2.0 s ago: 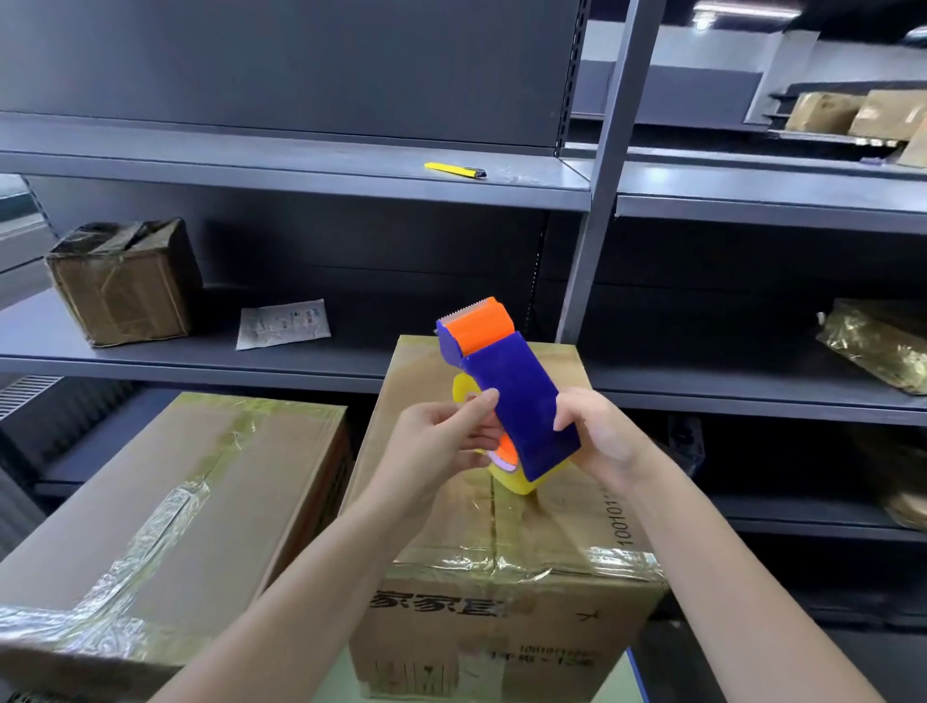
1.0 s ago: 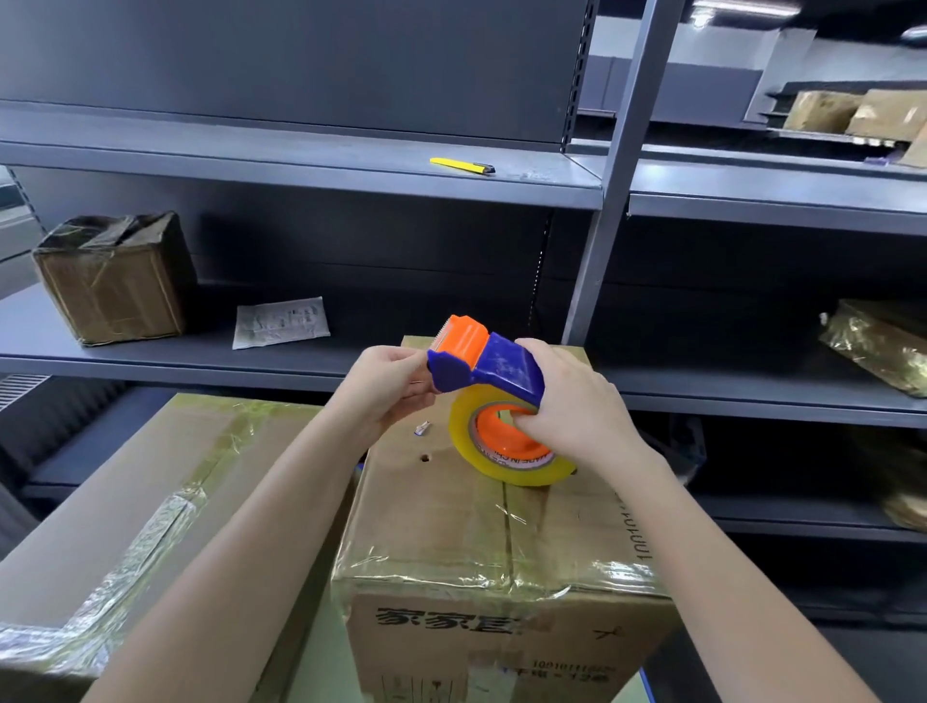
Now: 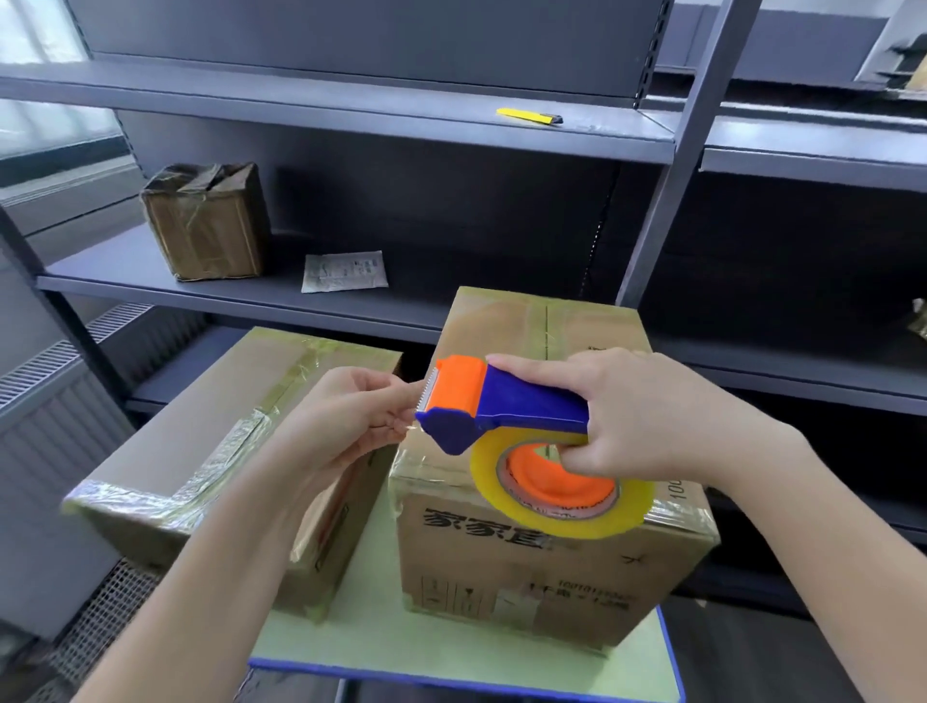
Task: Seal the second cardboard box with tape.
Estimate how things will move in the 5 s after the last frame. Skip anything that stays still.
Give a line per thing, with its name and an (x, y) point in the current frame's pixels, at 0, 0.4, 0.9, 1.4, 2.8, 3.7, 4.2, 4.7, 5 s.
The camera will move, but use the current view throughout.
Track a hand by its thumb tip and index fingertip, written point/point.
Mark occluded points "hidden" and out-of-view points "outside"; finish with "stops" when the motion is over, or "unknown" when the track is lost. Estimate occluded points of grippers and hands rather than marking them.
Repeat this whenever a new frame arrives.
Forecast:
blue and orange tape dispenser: (533, 442) (605, 481) (583, 481) (582, 478) (725, 475) (669, 489) (792, 537) (811, 543) (798, 550)
tall printed cardboard box: (543, 475) (543, 475) (543, 475) (543, 475) (529, 453) (505, 456) (501, 452) (517, 452) (512, 450)
left hand: (431, 386)/(424, 410) (372, 425)/(370, 440) (388, 460)/(371, 495) (361, 488)/(393, 453) (416, 463)/(408, 422) (518, 503)/(487, 449) (512, 498)/(480, 447) (666, 545)/(631, 484) (660, 525)/(634, 485)
right hand: (536, 436)/(478, 331) (595, 474)/(526, 379) (557, 459)/(478, 384) (550, 456)/(470, 382) (693, 471)/(602, 409) (619, 465)/(537, 410) (745, 533)/(654, 450) (760, 520)/(677, 445) (766, 539)/(684, 458)

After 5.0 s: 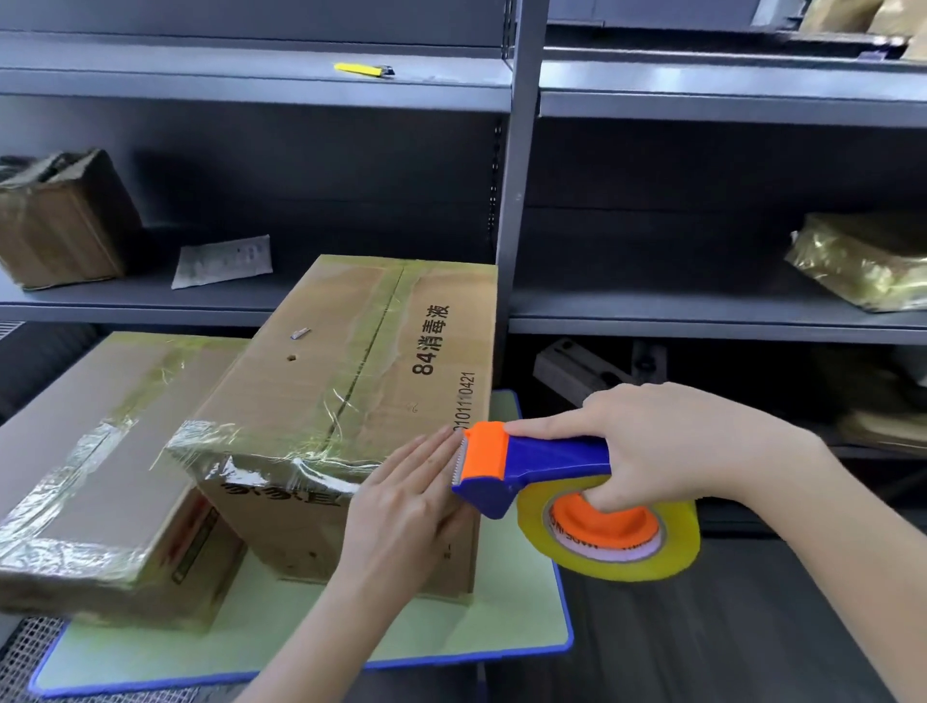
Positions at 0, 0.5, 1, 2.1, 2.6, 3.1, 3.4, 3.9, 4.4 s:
blue and orange tape dispenser: (577, 490) (621, 518) (602, 531) (415, 305) (331, 346) (351, 344) stops
tall printed cardboard box: (359, 428) (362, 429) (358, 426) (338, 429) (342, 428) (366, 418) stops
left hand: (482, 483)/(470, 445) (440, 522)/(459, 448) (447, 509)/(465, 455) (358, 458)/(368, 445) (217, 438)/(201, 422) (227, 455)/(216, 487) (237, 471)/(220, 497) (226, 460)/(219, 480) (288, 461)/(303, 416)
right hand: (561, 482)/(477, 414) (602, 500)/(521, 442) (568, 504)/(500, 463) (417, 323)/(423, 251) (325, 390)/(321, 301) (250, 441)/(252, 420) (244, 468)/(223, 423) (246, 466)/(238, 438) (311, 462)/(324, 418)

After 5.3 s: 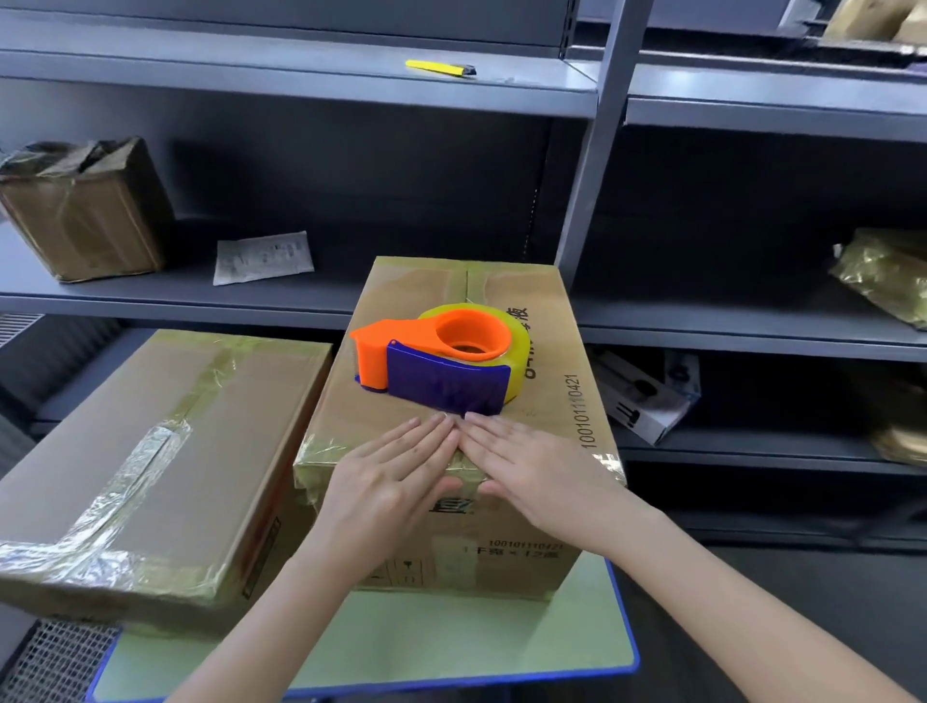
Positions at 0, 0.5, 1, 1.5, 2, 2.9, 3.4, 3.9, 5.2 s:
left hand: (458, 468)/(454, 430) (510, 470)/(505, 435) (577, 479)/(565, 434) (618, 478)/(610, 443) (609, 496)/(611, 446) (614, 487)/(611, 448) (579, 483)/(580, 443) (292, 441)/(304, 428) (342, 502)/(329, 487)
right hand: (479, 477)/(465, 438) (516, 485)/(499, 439) (565, 480)/(537, 430) (633, 467)/(587, 415) (606, 491)/(578, 412) (602, 489)/(580, 418) (584, 465)/(573, 399) (464, 440)/(483, 442) (303, 484)/(312, 431)

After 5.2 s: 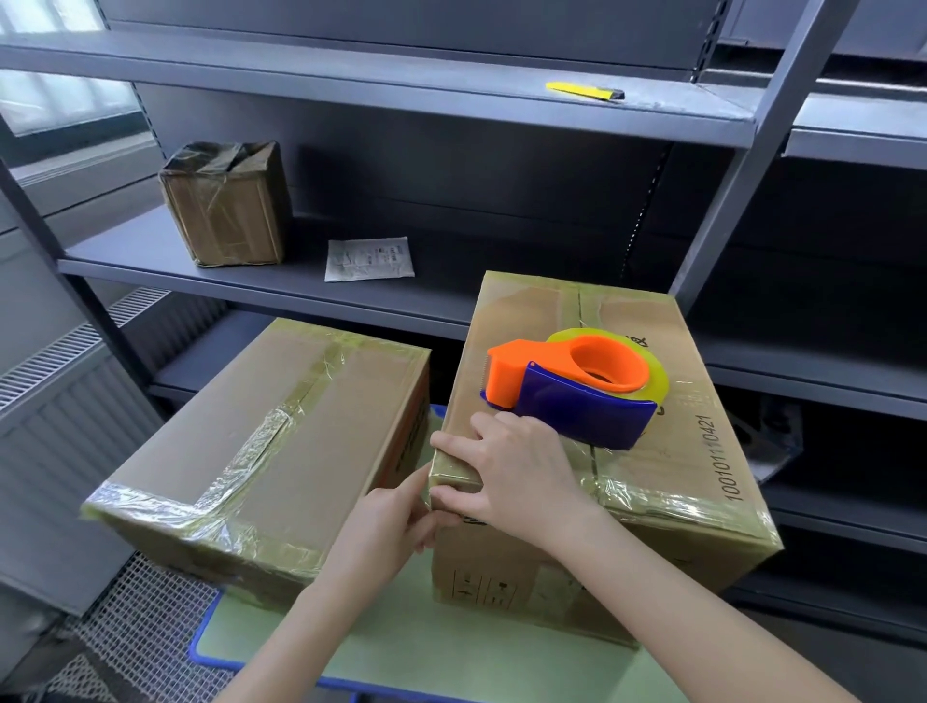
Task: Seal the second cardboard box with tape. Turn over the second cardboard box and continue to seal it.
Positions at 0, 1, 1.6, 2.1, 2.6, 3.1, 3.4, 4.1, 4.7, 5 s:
blue and orange tape dispenser: (575, 386) (561, 379) (451, 336) (357, 393) (307, 445) (305, 463) stops
tall printed cardboard box: (587, 464) (587, 464) (587, 464) (587, 464) (587, 464) (591, 456) (621, 454) (601, 484) (569, 481) (566, 469)
left hand: (454, 512)/(450, 496) (439, 449)/(442, 454) (492, 394)/(496, 364) (381, 407)/(365, 435) (352, 492)/(319, 487) (427, 491)/(430, 494) (452, 502)/(447, 524) (454, 422)/(418, 425) (453, 449)/(437, 431) (562, 435)/(564, 389)
right hand: (425, 490)/(436, 438) (544, 397)/(576, 358) (455, 349)/(475, 343) (409, 392)/(407, 391) (429, 471)/(435, 464) (426, 488)/(438, 416) (495, 471)/(500, 448) (757, 477)/(737, 444) (717, 507)/(726, 483) (756, 572)/(751, 539)

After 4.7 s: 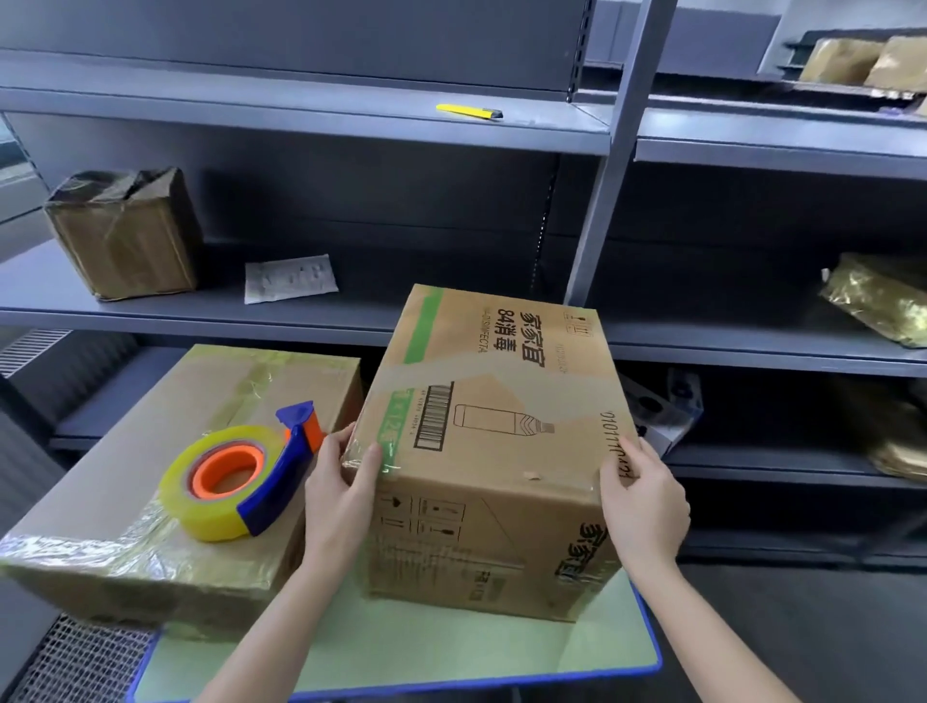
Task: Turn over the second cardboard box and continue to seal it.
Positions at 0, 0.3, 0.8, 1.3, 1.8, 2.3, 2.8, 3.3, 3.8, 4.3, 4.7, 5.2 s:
blue and orange tape dispenser: (239, 475) (239, 475) (239, 475) (239, 475) (239, 475) (239, 475) (239, 475) (239, 475) (228, 474) (243, 469) (316, 318) (510, 342)
tall printed cardboard box: (490, 452) (483, 440) (502, 436) (547, 443) (539, 450) (523, 456) (510, 467) (507, 481) (526, 444) stops
left hand: (380, 439)/(366, 426) (459, 398)/(464, 364) (552, 436)/(587, 392) (508, 417)/(504, 380) (517, 430)/(500, 396) (445, 426)/(461, 414) (457, 430)/(453, 391) (537, 534)/(490, 459) (306, 425)/(305, 427) (273, 480)/(244, 487) (339, 385)/(318, 354) (412, 267)/(436, 308)
right hand: (612, 454)/(619, 434) (651, 504)/(646, 479) (642, 432)/(618, 426) (665, 440)/(676, 412) (661, 436)/(661, 411) (504, 431)/(530, 392) (455, 513)/(475, 413) (598, 543)/(532, 446) (539, 428)/(503, 390) (394, 412)/(377, 383) (290, 343)/(333, 322) (510, 361)/(493, 287)

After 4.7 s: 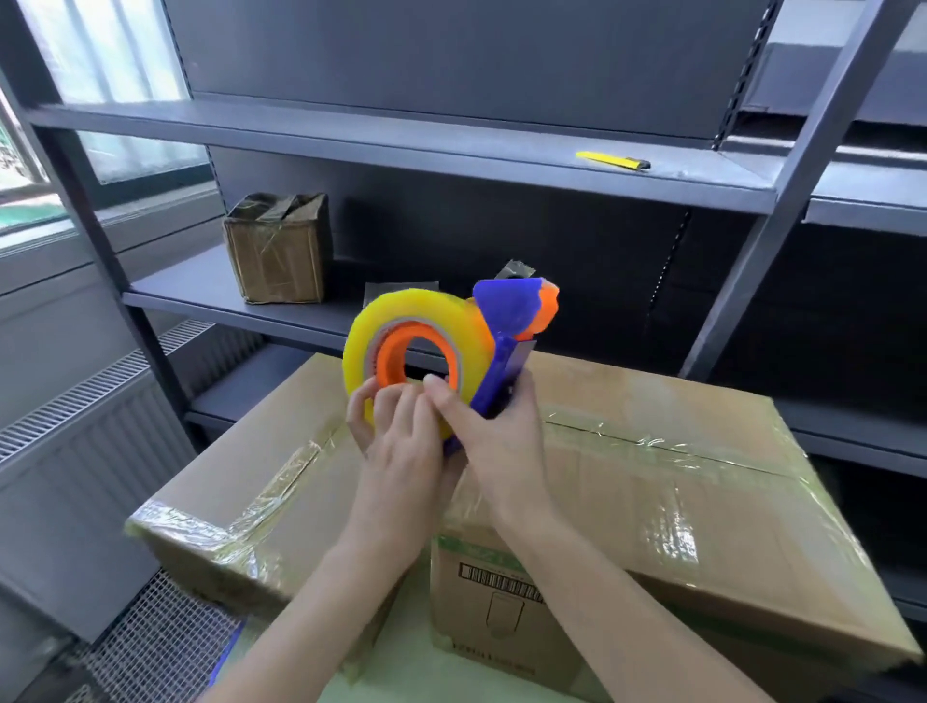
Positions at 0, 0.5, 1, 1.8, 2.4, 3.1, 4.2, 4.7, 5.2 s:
blue and orange tape dispenser: (442, 355) (648, 414) (630, 419) (652, 410) (646, 411) (633, 412) (719, 435) (716, 437) (773, 446)
left hand: (461, 431)/(444, 395) (549, 320)/(570, 365) (535, 384)/(546, 392) (446, 390)/(445, 403) (467, 410)/(464, 418) (580, 447)/(530, 381) (582, 448)/(525, 380) (642, 471)/(605, 396) (654, 481)/(602, 398)
right hand: (425, 384)/(468, 368) (648, 438)/(640, 354) (632, 427)/(576, 339) (600, 398)/(564, 362) (590, 400)/(561, 362) (609, 370)/(554, 353) (698, 387)/(629, 364) (693, 392)/(627, 364) (758, 403)/(682, 366)

